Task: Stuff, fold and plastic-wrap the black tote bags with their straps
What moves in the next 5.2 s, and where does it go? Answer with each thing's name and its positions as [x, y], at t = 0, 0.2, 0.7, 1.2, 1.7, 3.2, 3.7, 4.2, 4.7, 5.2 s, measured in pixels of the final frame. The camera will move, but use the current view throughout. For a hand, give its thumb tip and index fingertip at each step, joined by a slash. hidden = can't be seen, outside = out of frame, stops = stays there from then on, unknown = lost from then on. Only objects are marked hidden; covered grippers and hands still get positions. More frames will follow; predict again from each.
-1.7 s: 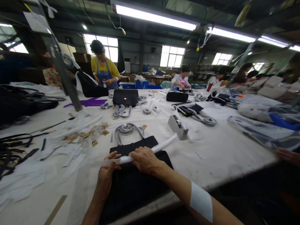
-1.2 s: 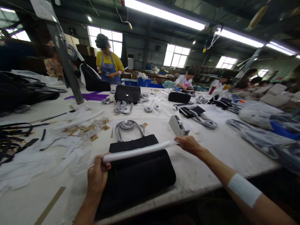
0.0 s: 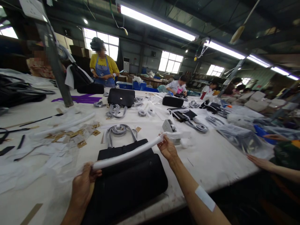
white foam roll: [131, 153] [133, 153] [135, 159] [126, 168] [130, 166] [131, 163] hidden hidden hidden hidden
translucent plastic wrapping strip: [131, 153] [134, 153] [112, 169] [94, 186] [90, 191] [121, 168] [168, 169] stops
left hand: [93, 164]/[94, 165] [93, 164]/[94, 164] [94, 162]/[99, 165] [75, 167]/[82, 169] outside [113, 168]/[109, 168] [116, 169]/[110, 173] [113, 167]/[105, 175] [111, 166]/[105, 174] [110, 170]/[105, 173]
right hand: [164, 134]/[163, 134] [173, 129]/[171, 130] [164, 142]/[164, 133] [127, 171]/[125, 165] [127, 172]/[124, 166] [148, 158]/[150, 160] [146, 159]/[151, 163] [141, 162]/[144, 162] [151, 158]/[154, 159] [152, 157]/[155, 156]

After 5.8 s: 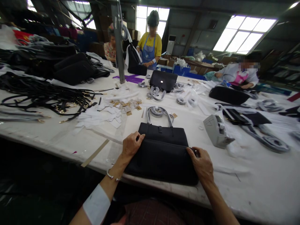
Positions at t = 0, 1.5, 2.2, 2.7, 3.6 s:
left hand: [143, 135]/[140, 139] [161, 143]/[155, 142] [146, 145]/[142, 141] [146, 142]/[140, 142] [151, 147]/[150, 143]
right hand: [189, 149]/[193, 148] [164, 145]/[168, 148] [189, 154]/[188, 150] [189, 151]/[189, 151] [185, 148]/[185, 153]

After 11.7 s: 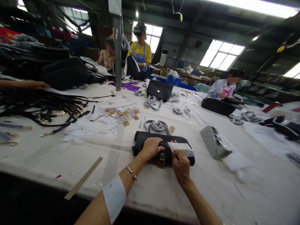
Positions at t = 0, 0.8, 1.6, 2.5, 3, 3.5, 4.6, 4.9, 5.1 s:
translucent plastic wrapping strip: [181, 148] [182, 155] [181, 155] [176, 152] [177, 154] [178, 155] [178, 160] stops
left hand: [164, 148]/[163, 141] [157, 139]/[153, 140] [153, 144]/[149, 146] [147, 144]/[145, 145] [127, 149]/[126, 148] [131, 143]/[129, 145] [143, 151]/[146, 151] [144, 145]/[148, 143] [144, 146]/[145, 146]
right hand: [173, 150]/[169, 144] [152, 155]/[154, 143] [152, 155]/[155, 142] [150, 159]/[146, 147] [148, 159]/[144, 146] stops

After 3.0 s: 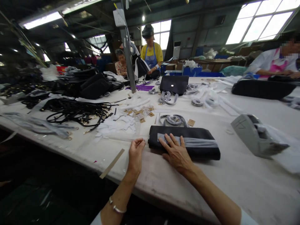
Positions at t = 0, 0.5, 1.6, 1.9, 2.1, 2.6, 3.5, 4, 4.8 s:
translucent plastic wrapping strip: [188, 142] [189, 143] [185, 146] [185, 147] [185, 148] [186, 147] [186, 137] [185, 140] [184, 139]
left hand: [144, 142]/[143, 141] [147, 136]/[145, 139] [159, 144]/[162, 144] [159, 138]/[164, 137] [160, 140]/[161, 139] [166, 139]/[164, 140] [167, 138]/[168, 140] stops
right hand: [165, 153]/[160, 140] [165, 153]/[160, 139] [165, 153]/[160, 139] [164, 153]/[160, 140] [163, 154]/[160, 139] [165, 154]/[161, 139] [180, 140]/[183, 138] [186, 137]/[185, 143] [201, 138]/[201, 143]

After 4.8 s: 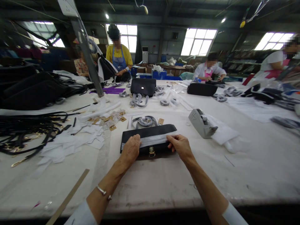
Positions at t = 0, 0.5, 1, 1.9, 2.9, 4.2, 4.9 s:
translucent plastic wrapping strip: [155, 139] [155, 139] [154, 140] [166, 139] [171, 137] stops
left hand: [138, 141]/[140, 143] [139, 142]/[140, 143] [139, 142]/[140, 143] [160, 138]/[160, 139] [174, 131]/[173, 135] [175, 131]/[173, 136] [173, 131]/[172, 131]
right hand: [167, 135]/[168, 139] [169, 133]/[172, 135] [172, 134]/[172, 136] [173, 137]/[173, 140] [174, 136]/[177, 136] [174, 143]/[176, 142] [175, 137]/[180, 143]

